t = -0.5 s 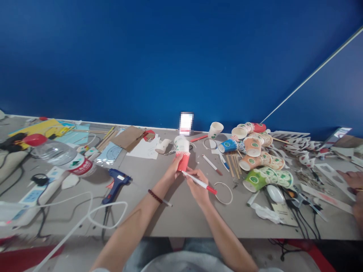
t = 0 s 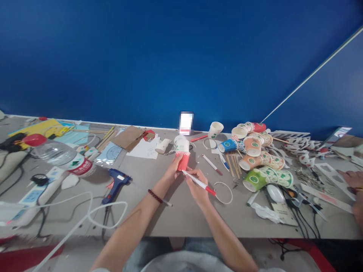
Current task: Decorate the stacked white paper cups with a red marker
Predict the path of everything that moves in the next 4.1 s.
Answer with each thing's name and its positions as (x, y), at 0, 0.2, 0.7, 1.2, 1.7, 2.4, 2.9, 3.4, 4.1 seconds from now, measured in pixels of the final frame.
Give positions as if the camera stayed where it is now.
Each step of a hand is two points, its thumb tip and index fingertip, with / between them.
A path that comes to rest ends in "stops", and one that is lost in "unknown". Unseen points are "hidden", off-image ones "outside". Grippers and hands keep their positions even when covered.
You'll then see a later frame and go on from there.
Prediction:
stack of white paper cups with red base cup: hidden (182, 153) (182, 154) (182, 153) (182, 153) (189, 156) (179, 151) stops
white marker with red cap: (199, 182) (199, 183) (198, 183) (197, 184) (198, 184) (216, 177) (208, 148) (203, 150) (200, 150)
right hand: (186, 176)/(187, 176) (186, 176)/(187, 176) (186, 177)/(186, 177) (185, 178)/(186, 177) (186, 177)/(187, 178) (203, 165)/(203, 164) (190, 147)/(192, 147) (188, 152)/(189, 153) (186, 153)/(189, 155)

